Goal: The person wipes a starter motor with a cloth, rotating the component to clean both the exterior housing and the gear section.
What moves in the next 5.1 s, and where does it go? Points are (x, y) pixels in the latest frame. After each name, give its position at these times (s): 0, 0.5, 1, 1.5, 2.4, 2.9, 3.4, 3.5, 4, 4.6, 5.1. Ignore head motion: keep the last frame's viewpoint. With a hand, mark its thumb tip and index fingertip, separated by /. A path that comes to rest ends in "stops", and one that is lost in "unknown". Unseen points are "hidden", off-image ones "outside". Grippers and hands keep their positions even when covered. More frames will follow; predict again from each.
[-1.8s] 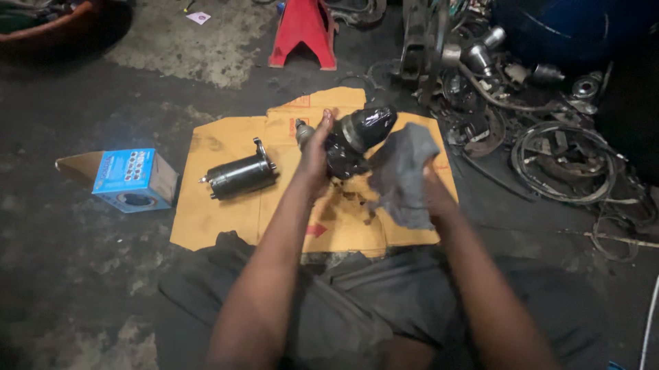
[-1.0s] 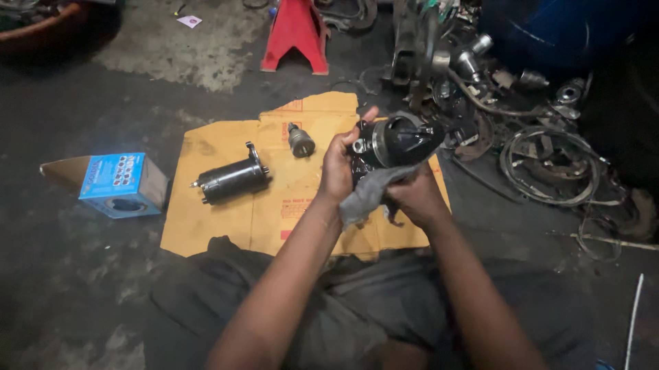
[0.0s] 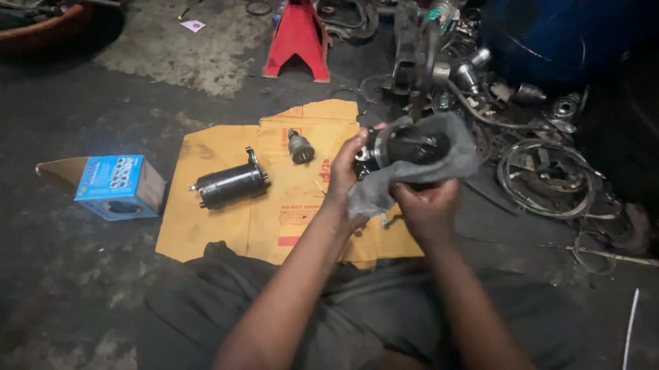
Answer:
black starter motor housing: (399, 149) (400, 180) (403, 159) (422, 153) (421, 158) (395, 148) (437, 158) (412, 158) (425, 160) (382, 129) (399, 168)
grey cloth rag: (417, 173) (446, 150) (428, 151) (462, 150) (494, 135) (587, 144) (504, 165) (513, 150) (499, 158) (481, 153) (439, 189)
left hand: (362, 131)/(387, 124) (374, 141)/(409, 141) (401, 158)/(401, 134) (434, 160)/(396, 114) (405, 159)/(388, 126) (343, 125)/(384, 119) (393, 133)/(406, 123) (374, 129)/(404, 132) (393, 139)/(410, 136) (391, 120)/(380, 109) (418, 181)/(418, 149)
right hand: (395, 180)/(427, 160) (418, 155)/(439, 136) (442, 138)/(448, 155) (484, 144)/(459, 129) (566, 138)/(531, 111) (473, 143)/(454, 134) (490, 133)/(476, 123) (500, 131)/(485, 121) (463, 139)/(462, 138) (444, 160)/(439, 152) (394, 203)/(395, 184)

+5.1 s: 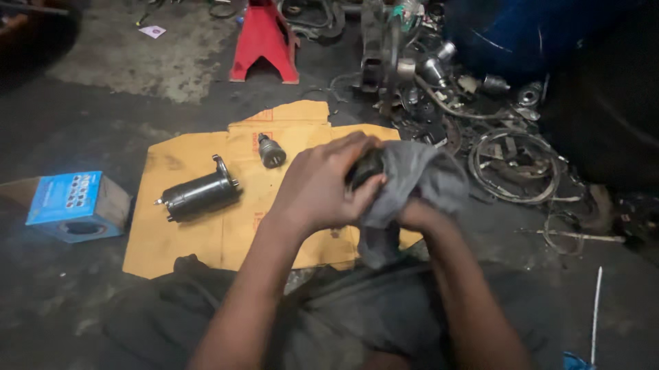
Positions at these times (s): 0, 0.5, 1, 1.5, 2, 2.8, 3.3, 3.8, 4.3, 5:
black starter motor housing: (368, 168) (352, 150) (370, 134) (408, 161) (403, 159) (383, 171) (415, 141) (486, 109) (450, 123) (449, 120)
grey cloth rag: (412, 185) (388, 181) (398, 165) (467, 178) (472, 150) (412, 174) (392, 183) (439, 160) (390, 159) (424, 173)
left hand: (380, 181)/(379, 149) (372, 143)/(356, 119) (318, 113)/(344, 108) (370, 134)/(380, 121) (381, 147)/(381, 124) (392, 173)/(374, 135) (360, 160)/(380, 155) (441, 238)/(421, 240) (365, 154)/(368, 145) (408, 166)/(398, 124)
right hand: (368, 202)/(368, 182) (347, 175)/(352, 153) (372, 165)/(385, 139) (446, 134)/(450, 112) (429, 163)/(431, 138) (388, 189)/(386, 179) (415, 148)/(408, 144) (496, 114)/(482, 121) (457, 142)/(440, 114) (487, 131)/(461, 112)

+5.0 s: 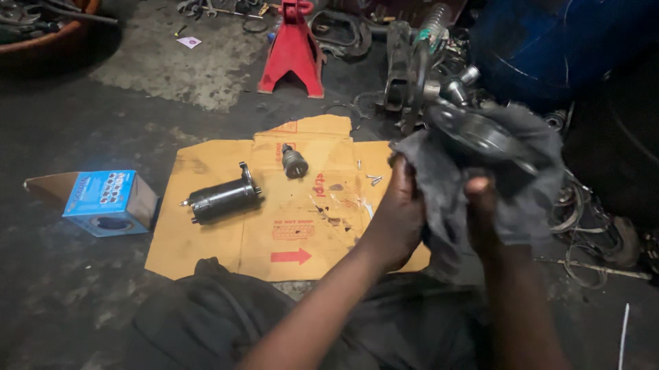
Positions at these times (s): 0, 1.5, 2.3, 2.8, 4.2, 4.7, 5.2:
black starter motor housing: (482, 146) (457, 158) (540, 142) (536, 161) (564, 163) (550, 173) (567, 159)
grey cloth rag: (453, 195) (432, 194) (464, 199) (444, 209) (462, 222) (457, 215) (462, 225)
left hand: (437, 187)/(429, 146) (369, 156)/(405, 128) (452, 232)/(439, 224) (428, 218)/(420, 191) (458, 242)/(456, 207) (440, 217)/(443, 208) (445, 218)/(450, 224)
right hand: (522, 160)/(493, 139) (472, 164)/(454, 164) (591, 173)/(539, 154) (607, 189)/(540, 155) (621, 192)/(566, 164) (571, 182)/(529, 165) (614, 173)/(559, 157)

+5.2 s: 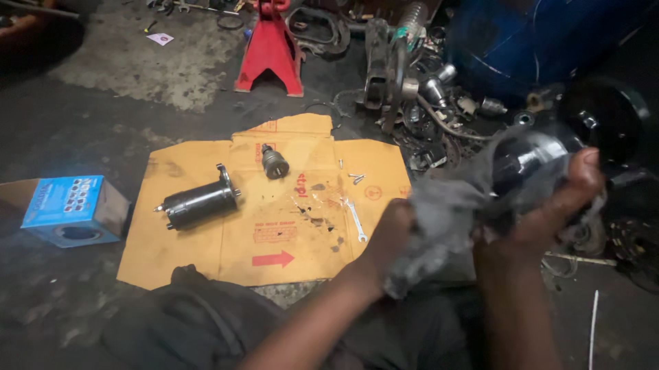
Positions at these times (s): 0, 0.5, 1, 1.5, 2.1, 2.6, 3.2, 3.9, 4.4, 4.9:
black starter motor housing: (546, 149) (532, 165) (532, 156) (537, 157) (549, 158) (491, 153) (430, 126) (414, 129) (373, 130) (352, 125)
grey cloth rag: (445, 218) (449, 213) (450, 211) (443, 205) (442, 219) (416, 200) (370, 164) (370, 178) (340, 169) (344, 175)
left hand: (429, 211)/(434, 216) (411, 254)/(414, 248) (430, 240)/(426, 242) (437, 223)/(443, 204) (434, 211)/(452, 201) (420, 198)/(432, 197) (379, 175)/(384, 161) (380, 188)/(379, 172) (359, 165)/(353, 143) (353, 176)/(351, 169)
right hand: (591, 162)/(539, 148) (573, 167)/(530, 159) (570, 167)/(525, 160) (594, 180)/(538, 168) (605, 187)/(554, 160) (526, 162)/(487, 138) (438, 120)/(414, 106) (440, 128)/(421, 105) (408, 128)/(366, 122) (361, 136)/(354, 137)

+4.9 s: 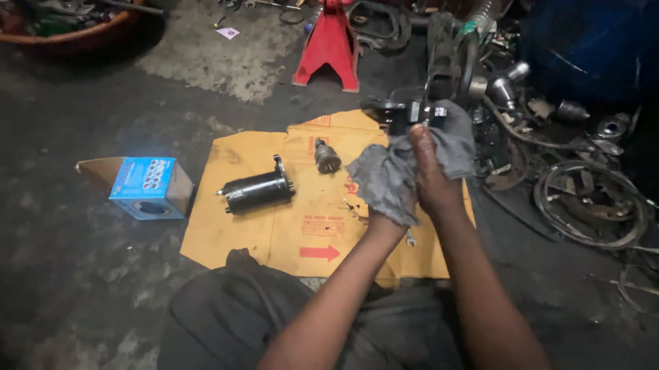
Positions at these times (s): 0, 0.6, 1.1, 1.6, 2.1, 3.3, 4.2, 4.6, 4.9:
black starter motor housing: (410, 123) (448, 135) (396, 161) (397, 144) (392, 138) (347, 129) (353, 114) (344, 127) (331, 114)
grey cloth rag: (396, 173) (408, 152) (400, 207) (418, 193) (414, 202) (396, 151) (394, 160) (439, 150) (524, 142)
left hand: (406, 174)/(404, 168) (417, 168)/(403, 146) (395, 132)/(367, 72) (385, 126)/(389, 95) (356, 106)/(382, 98) (320, 110)/(315, 76) (323, 119)/(323, 81) (296, 111)/(299, 77) (263, 114)/(301, 89)
right hand: (419, 135)/(410, 136) (491, 118)/(457, 97) (429, 129)/(396, 126) (432, 117)/(404, 116) (457, 115)/(446, 121) (389, 204)/(383, 168) (355, 221)/(356, 195) (370, 198)/(376, 164) (394, 171)/(400, 141)

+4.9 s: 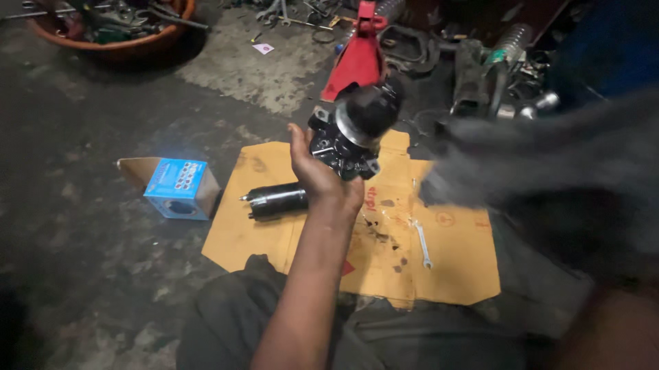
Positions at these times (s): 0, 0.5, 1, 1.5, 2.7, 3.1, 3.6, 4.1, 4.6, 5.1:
black starter motor housing: (355, 128) (361, 119) (434, 120) (550, 136) (503, 160) (516, 154) (468, 160) (452, 179) (429, 156) (428, 177)
grey cloth rag: (546, 170) (399, 197) (466, 199) (538, 192) (423, 207) (466, 158) (514, 176) (452, 174) (438, 182) (446, 188)
left hand: (290, 123)/(328, 102) (298, 124)/(329, 102) (373, 139)/(389, 121) (548, 259)/(501, 202) (435, 214)/(433, 216) (465, 200)/(467, 178) (439, 175)/(435, 155) (429, 164)/(436, 136) (405, 166)/(412, 139) (409, 170)/(412, 153)
right hand: (414, 188)/(422, 159) (389, 194)/(394, 168) (440, 183)/(439, 160) (502, 172)/(502, 148) (530, 177)/(537, 154) (521, 183)/(532, 160) (500, 185)/(523, 156) (476, 183)/(479, 163) (467, 164)/(470, 155) (484, 159)/(472, 176)

